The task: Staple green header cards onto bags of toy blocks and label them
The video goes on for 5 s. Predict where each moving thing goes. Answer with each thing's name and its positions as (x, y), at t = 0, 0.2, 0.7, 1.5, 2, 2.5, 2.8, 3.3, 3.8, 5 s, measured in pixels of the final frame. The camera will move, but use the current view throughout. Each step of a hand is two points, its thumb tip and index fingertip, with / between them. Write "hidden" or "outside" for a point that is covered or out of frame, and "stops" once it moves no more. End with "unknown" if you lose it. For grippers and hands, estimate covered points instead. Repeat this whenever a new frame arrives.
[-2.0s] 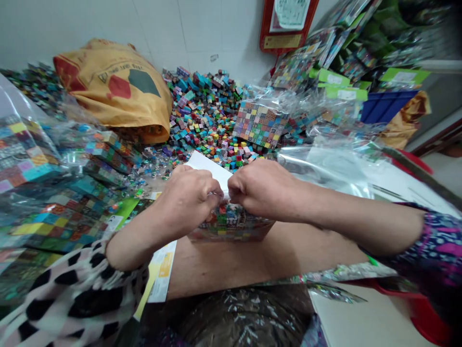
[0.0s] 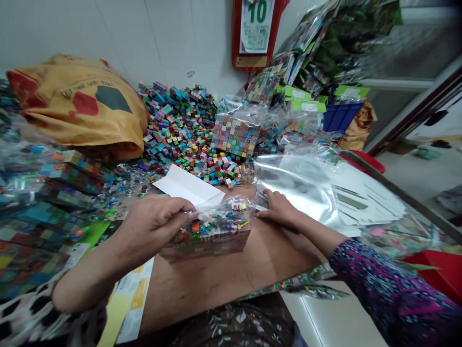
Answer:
clear bag of toy blocks: (208, 231) (206, 231) (206, 233) (198, 244) (200, 249) (200, 252) (197, 253) (192, 253) (198, 248) (198, 239)
large grey plier stapler: (278, 218) (282, 217) (319, 194) (236, 196) (228, 211) (198, 240) (186, 263) (193, 214) (163, 205) (217, 169)
left hand: (192, 210)/(193, 218) (193, 210)/(193, 218) (194, 204)/(191, 212) (191, 208)/(184, 220) (185, 211)/(188, 217) (180, 216)/(190, 217) (180, 215)/(187, 219) (174, 215)/(182, 220) (177, 210)/(186, 216) (168, 216)/(184, 203)
right hand: (258, 213)/(262, 198) (259, 207)/(266, 202) (338, 153)/(299, 166) unknown

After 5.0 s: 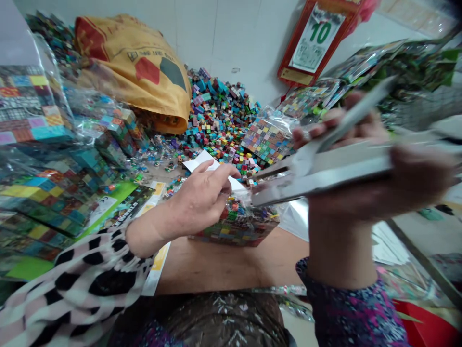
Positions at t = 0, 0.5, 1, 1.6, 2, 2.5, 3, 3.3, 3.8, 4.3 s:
large grey plier stapler: (346, 162) (305, 218) (286, 238) (294, 240) (302, 241) (319, 245) stops
green printed header card: (209, 166) (209, 166) (209, 166) (221, 171) (228, 171) (277, 150) (278, 202) (271, 205) (254, 201) (247, 203)
left hand: (221, 192)/(238, 185) (240, 199)/(230, 206) (215, 146)/(217, 155) (205, 166)/(208, 152) (203, 158)/(200, 161) (205, 131)/(207, 123) (190, 193)/(209, 170) (198, 200)/(212, 166) (213, 210)/(208, 180) (208, 202)/(203, 197)
right hand: (431, 135)/(388, 98) (281, 204)/(295, 185) (266, 206)/(264, 199) (251, 184)/(248, 182) (261, 176)/(250, 171) (319, 163)/(314, 146) (336, 215)/(325, 203) (343, 222)/(308, 203) (289, 219)/(274, 186) (280, 210)/(270, 206)

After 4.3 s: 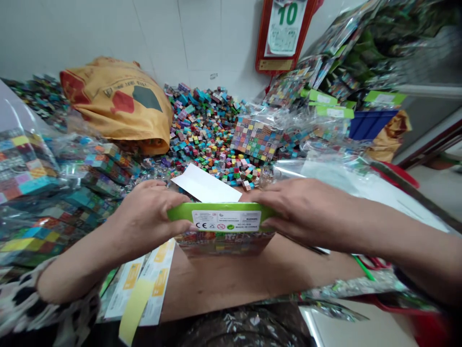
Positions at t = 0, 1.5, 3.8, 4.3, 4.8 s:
large grey plier stapler: (318, 250) (318, 250) (310, 247) (291, 235) (259, 214)
green printed header card: (225, 217) (207, 213) (236, 216) (236, 220) (210, 219)
left hand: (190, 222)/(186, 217) (189, 221)/(185, 206) (197, 218)/(193, 206) (194, 221)/(195, 211) (191, 222)/(192, 216)
right hand: (264, 217)/(254, 213) (216, 216)/(216, 214) (284, 229)/(276, 219) unknown

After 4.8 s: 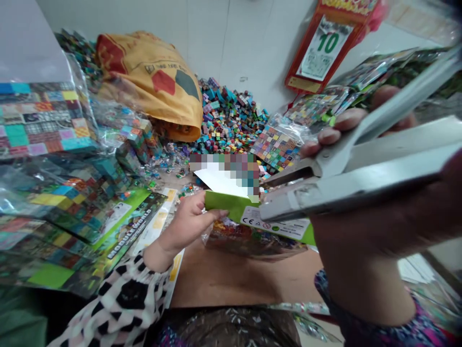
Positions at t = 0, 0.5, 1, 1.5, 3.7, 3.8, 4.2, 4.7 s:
large grey plier stapler: (301, 228) (261, 167) (268, 166) (276, 165) hidden hidden hidden (335, 262)
green printed header card: (256, 214) (232, 205) (227, 207) (229, 210) (285, 214) (287, 217) (285, 215) (280, 216)
left hand: (226, 212)/(225, 207) (225, 214)/(227, 210) (221, 226)/(224, 202) (237, 230)/(234, 211) (248, 210)/(250, 187) (250, 205)/(251, 184) (245, 202)/(237, 169) (225, 226)/(220, 201)

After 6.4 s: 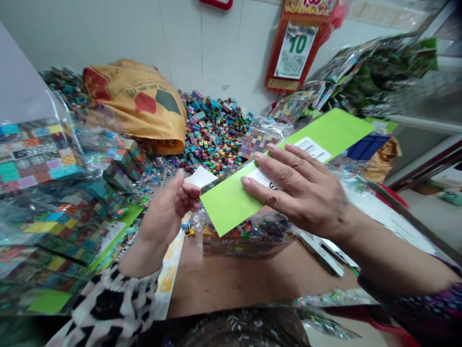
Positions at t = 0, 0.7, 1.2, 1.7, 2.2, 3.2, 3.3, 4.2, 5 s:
green printed header card: (285, 172) (242, 204) (221, 142) (225, 147) (271, 184) (270, 205) (269, 204) (265, 210) (253, 212)
left hand: (183, 171)/(196, 193) (222, 167)/(224, 160) (228, 168)/(218, 164) (252, 171)/(252, 164) (214, 225)/(208, 202) (221, 222)/(216, 221) (221, 222)/(216, 219) (221, 221)/(217, 211) (214, 219)/(208, 209)
right hand: (266, 193)/(240, 184) (263, 208)/(237, 214) (281, 177)/(274, 145) (267, 192)/(257, 148) (306, 200)/(289, 171) (308, 210)/(287, 187) (307, 209)/(285, 187) (303, 213)/(279, 194) (294, 214)/(269, 199)

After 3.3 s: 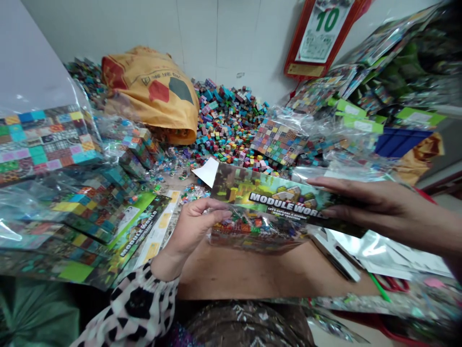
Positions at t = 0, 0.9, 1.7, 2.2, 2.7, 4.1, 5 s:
green printed header card: (283, 199) (279, 204) (265, 206) (264, 207) (260, 206) (244, 204) (246, 203)
left hand: (230, 213)/(226, 210) (231, 213)/(227, 202) (223, 209)/(217, 200) (203, 208)/(202, 197) (230, 214)/(220, 188) (230, 210)/(225, 200) (234, 207)/(226, 190)
right hand: (328, 207)/(303, 181) (322, 210)/(296, 189) (311, 211)/(283, 193) (309, 213)/(281, 192) (309, 212)/(281, 194) (242, 207)/(239, 207) (256, 210)/(249, 205)

